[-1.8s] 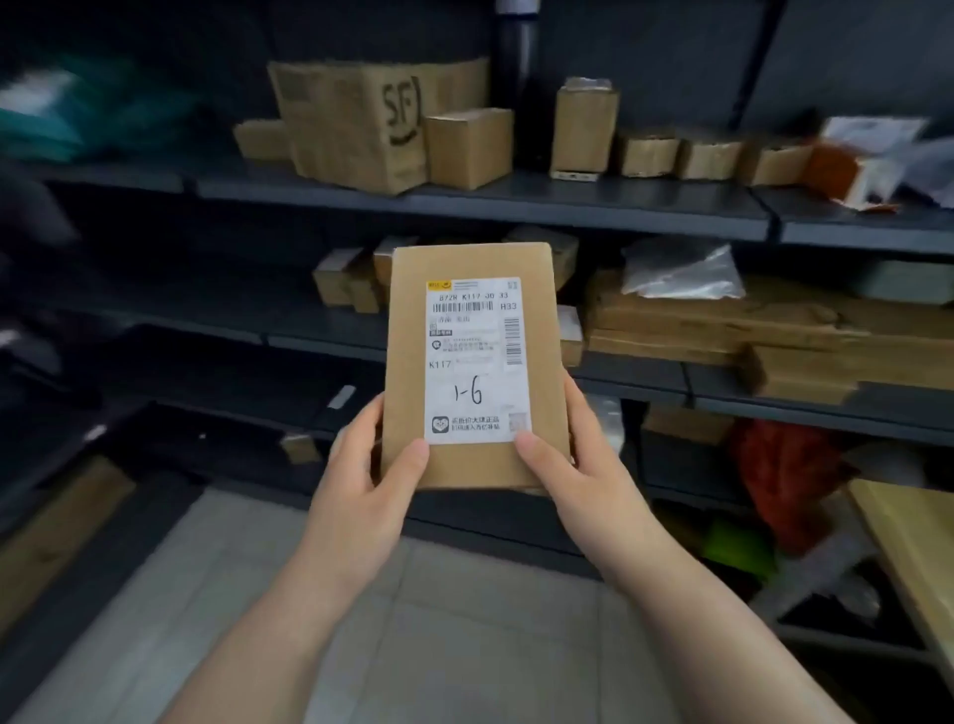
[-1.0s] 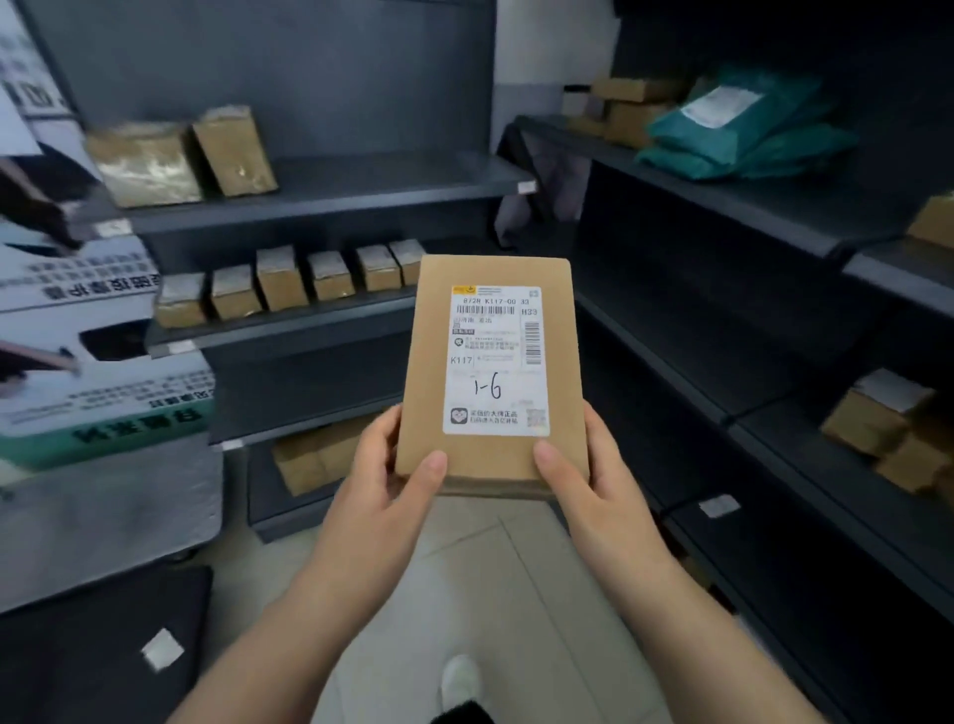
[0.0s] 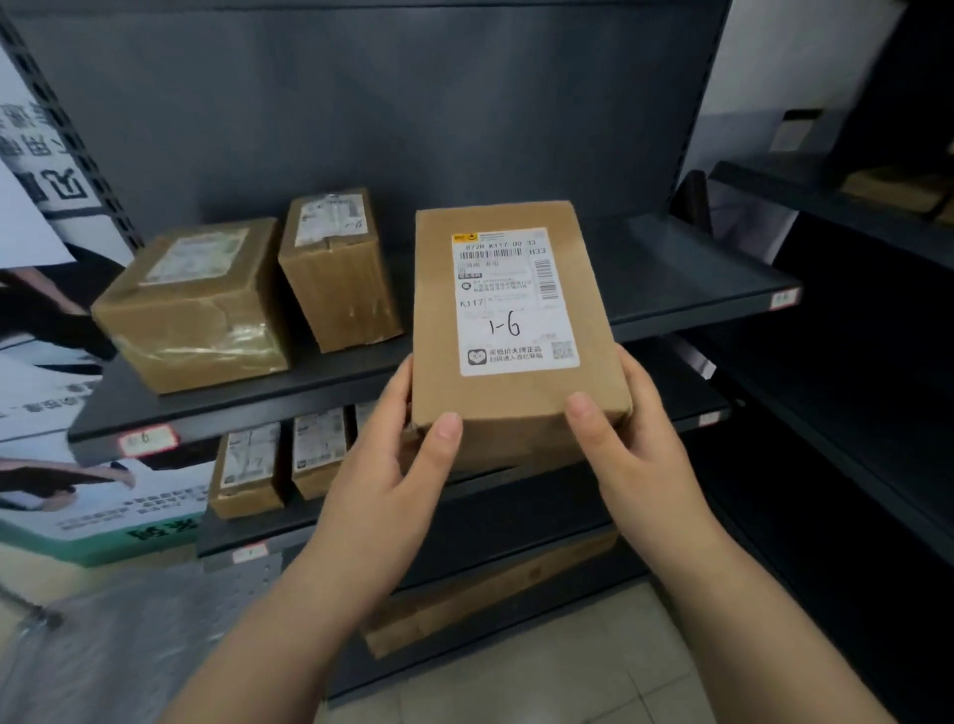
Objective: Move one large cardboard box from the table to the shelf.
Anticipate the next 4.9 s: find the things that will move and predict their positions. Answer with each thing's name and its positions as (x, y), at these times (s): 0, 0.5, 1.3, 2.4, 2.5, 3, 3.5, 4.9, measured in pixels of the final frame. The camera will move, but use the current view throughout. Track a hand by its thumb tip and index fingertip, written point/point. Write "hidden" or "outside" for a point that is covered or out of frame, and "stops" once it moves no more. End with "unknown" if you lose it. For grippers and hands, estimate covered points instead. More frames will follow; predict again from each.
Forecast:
cardboard box marked 1-6: (514, 331) (485, 258) (483, 232) (457, 269) (457, 269) hidden hidden hidden
left hand: (464, 401)/(439, 335) (459, 313)/(419, 265) (467, 301)/(449, 253) (574, 575)/(586, 494) (634, 647)/(656, 558) unknown
right hand: (568, 400)/(583, 333) (545, 266)/(536, 249) (507, 273)/(493, 229) (661, 597)/(713, 521) (753, 708)/(826, 620) unknown

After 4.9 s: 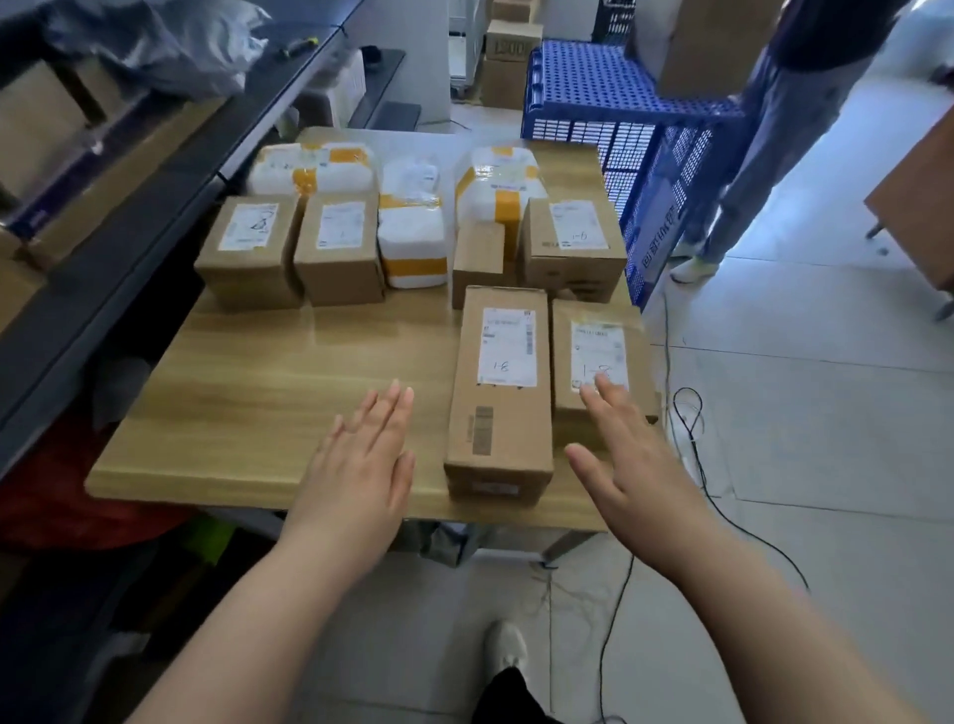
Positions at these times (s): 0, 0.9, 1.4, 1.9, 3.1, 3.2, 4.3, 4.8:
taped cardboard box marked 1-8: (602, 363) (597, 365) (611, 322) (406, 308) hidden hidden hidden hidden
left hand: (412, 437)/(398, 372) (568, 390)/(547, 378) (580, 362)/(607, 336) (323, 399)/(303, 323) unknown
right hand: (566, 439)/(581, 372) (622, 385)/(649, 368) (654, 333)/(669, 303) (474, 330)/(495, 261) unknown

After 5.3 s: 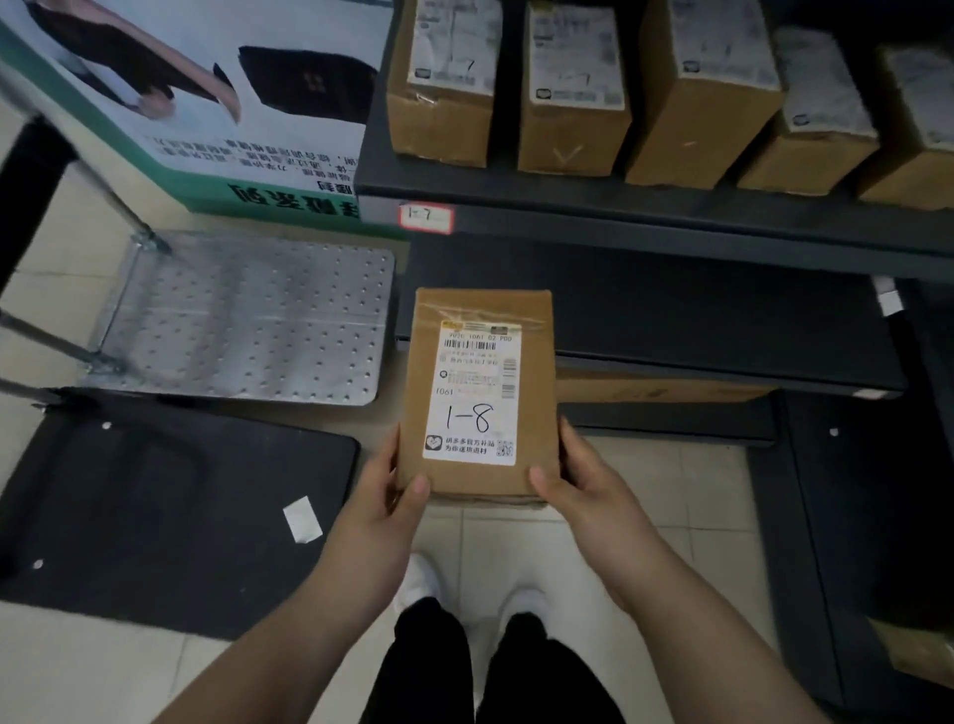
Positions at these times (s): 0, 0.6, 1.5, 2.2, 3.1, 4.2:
taped cardboard box marked 1-8: (480, 396) (468, 326) (470, 281) (470, 274) (470, 274) hidden
left hand: (423, 471)/(416, 410) (439, 364)/(424, 336) (450, 367)/(445, 334) (443, 366)/(445, 323) unknown
right hand: (530, 470)/(533, 404) (497, 361)/(500, 330) (484, 364)/(493, 322) (519, 382)/(525, 337) unknown

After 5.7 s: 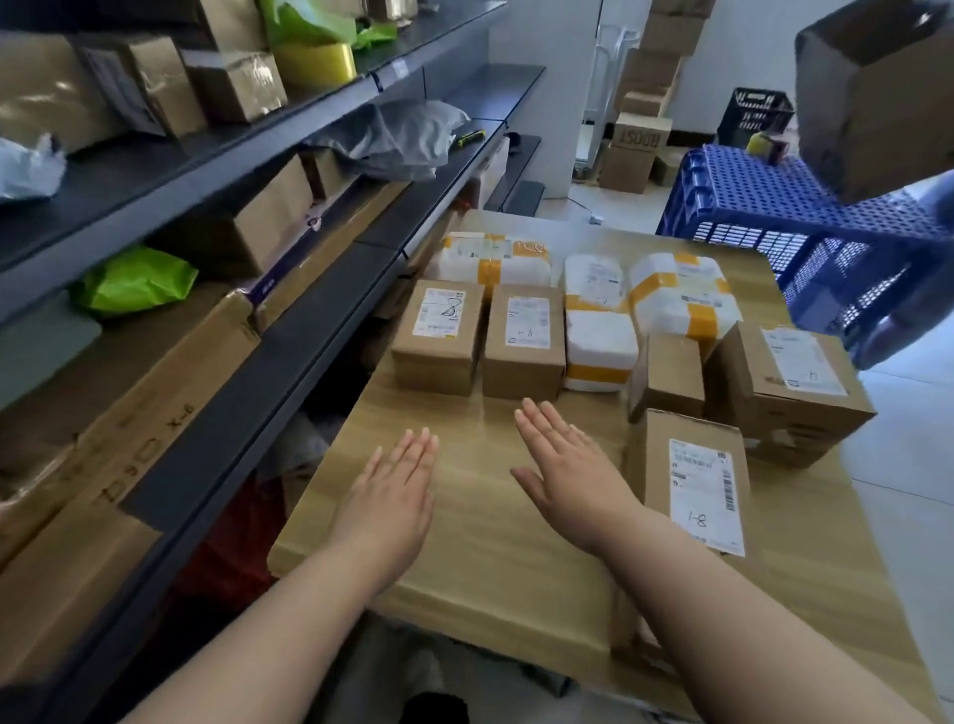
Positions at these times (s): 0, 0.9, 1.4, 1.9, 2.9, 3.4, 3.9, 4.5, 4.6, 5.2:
cardboard box with scribbled 1-8: (438, 334) (441, 322) (437, 384) (475, 500) (467, 481) (396, 499) outside hidden hidden hidden
left hand: (432, 478)/(432, 421) (390, 368)/(391, 332) (387, 454)/(390, 412) (428, 611)/(419, 547) (421, 490)/(422, 479) (321, 547)/(329, 498) outside unknown
right hand: (512, 458)/(516, 400) (442, 361)/(463, 345) (465, 437)/(475, 416) (531, 567)/(527, 552) (498, 492)/(505, 497) (442, 516)/(467, 472) outside unknown

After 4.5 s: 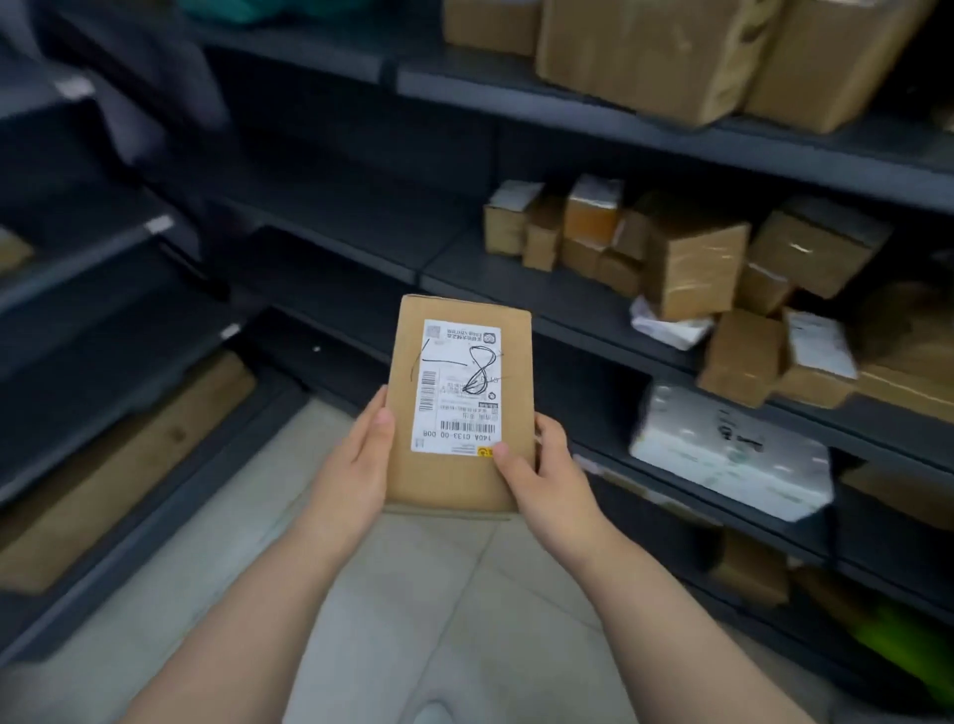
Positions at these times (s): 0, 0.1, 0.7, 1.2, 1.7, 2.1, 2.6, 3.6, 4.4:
cardboard box with scribbled 1-8: (459, 403) (348, 403) outside outside outside outside outside outside outside
left hand: (385, 400)/(405, 375) (268, 405)/(289, 381) outside outside outside outside outside outside outside
right hand: (496, 439)/(519, 405) (390, 434)/(416, 399) (40, 433)/(60, 411) outside outside outside outside outside outside

